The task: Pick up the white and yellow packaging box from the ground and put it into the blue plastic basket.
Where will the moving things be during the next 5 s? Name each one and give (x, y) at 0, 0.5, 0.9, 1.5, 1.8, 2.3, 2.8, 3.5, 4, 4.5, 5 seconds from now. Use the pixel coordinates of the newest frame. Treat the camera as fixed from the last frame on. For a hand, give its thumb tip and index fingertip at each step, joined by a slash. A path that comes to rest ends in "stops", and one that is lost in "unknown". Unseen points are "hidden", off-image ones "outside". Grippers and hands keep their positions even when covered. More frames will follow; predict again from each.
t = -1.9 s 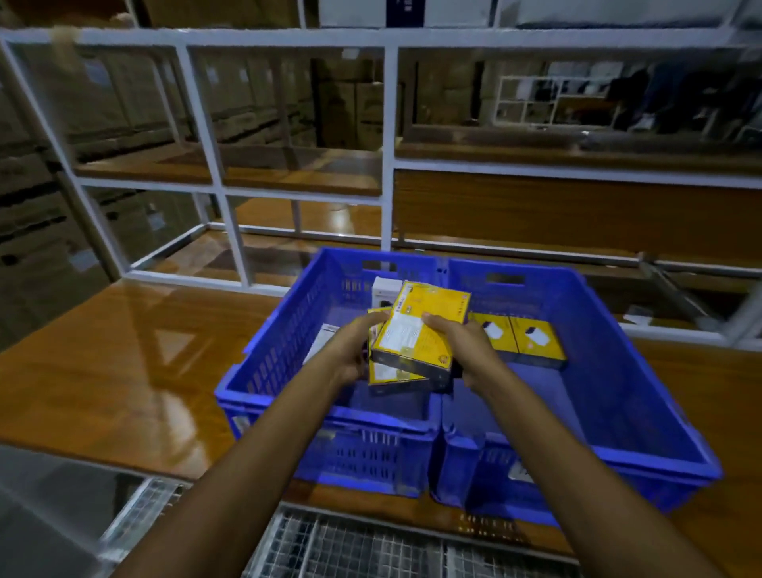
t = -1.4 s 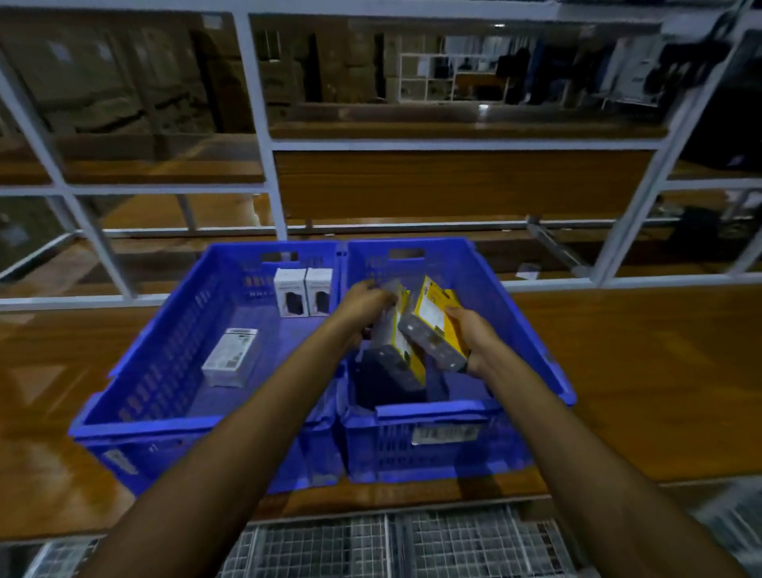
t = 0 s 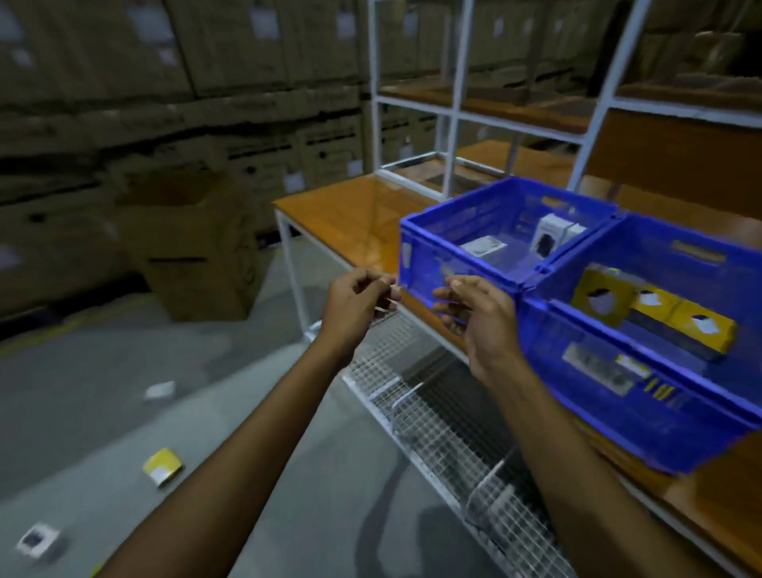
flat yellow box: hidden hidden outside outside outside outside outside (122, 571) (130, 575) outside (125, 552)
flat yellow box: hidden outside outside outside outside outside outside (137, 565) (144, 561) (149, 574) outside
left hand: (386, 282)/(393, 290) (1, 486)/(16, 483) outside outside outside outside outside outside outside outside outside
right hand: (451, 285)/(447, 286) (130, 429)/(122, 434) (43, 454)/(29, 458) (33, 489)/(34, 478) (68, 545)/(66, 530) outside/(132, 574) outside/(143, 571) (143, 575)/(145, 556) (130, 570)/(153, 549) outside/(153, 562) (140, 534)/(131, 541)

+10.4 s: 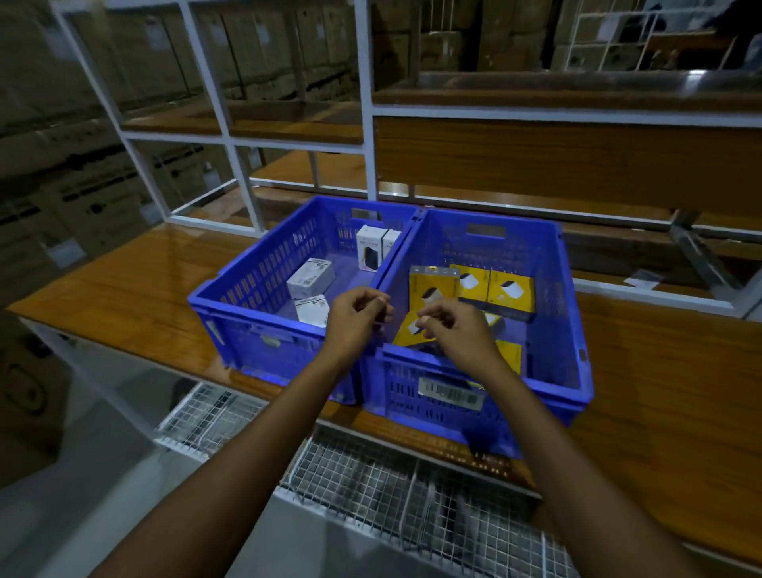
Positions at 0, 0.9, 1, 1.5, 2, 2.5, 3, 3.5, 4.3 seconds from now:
right hand: (422, 317)/(418, 315) outside outside unknown

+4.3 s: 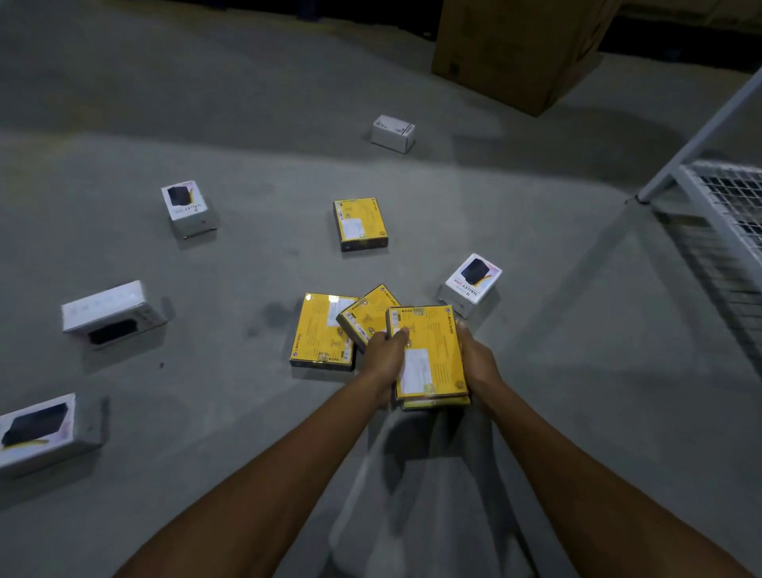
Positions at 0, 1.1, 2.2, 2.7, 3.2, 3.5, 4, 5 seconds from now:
flat yellow box: (427, 352) (184, 380) hidden hidden hidden hidden hidden hidden
flat yellow box: (436, 387) (242, 374) hidden hidden hidden hidden hidden hidden
left hand: (406, 330)/(407, 336) (80, 445)/(30, 396) unknown
right hand: (456, 320)/(438, 346) (206, 362)/(240, 338) unknown

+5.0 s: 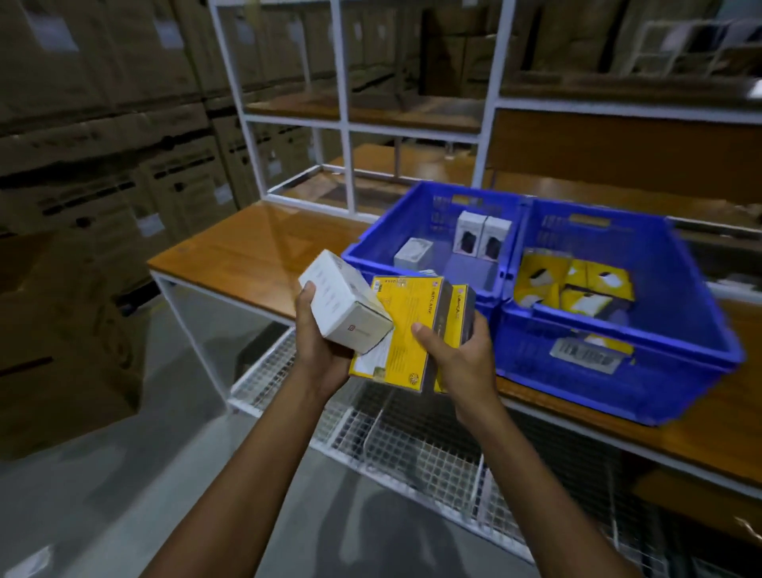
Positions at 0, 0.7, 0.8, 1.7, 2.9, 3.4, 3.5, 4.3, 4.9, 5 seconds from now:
flat yellow box: (402, 333) (451, 208) (465, 203) (620, 203) (725, 227) outside outside hidden hidden hidden
flat yellow box: (455, 330) (531, 262) (538, 259) (606, 278) (627, 317) (627, 317) (627, 317) hidden hidden hidden
white charger box: (345, 300) (436, 229) (437, 240) (479, 259) (479, 259) (479, 259) (479, 259) hidden hidden hidden
left hand: (317, 284)/(349, 279) (413, 197)/(435, 213) (410, 194)/(439, 213) (570, 230)/(566, 241) (570, 249)/(575, 256) (522, 252)/(530, 258) (498, 254)/(510, 268) outside outside outside
right hand: (414, 327)/(447, 307) (485, 227)/(533, 235) (495, 221)/(537, 233) (626, 254)/(629, 244) (621, 263)/(618, 264) (588, 258)/(583, 258) (564, 259)/(560, 259) outside outside outside

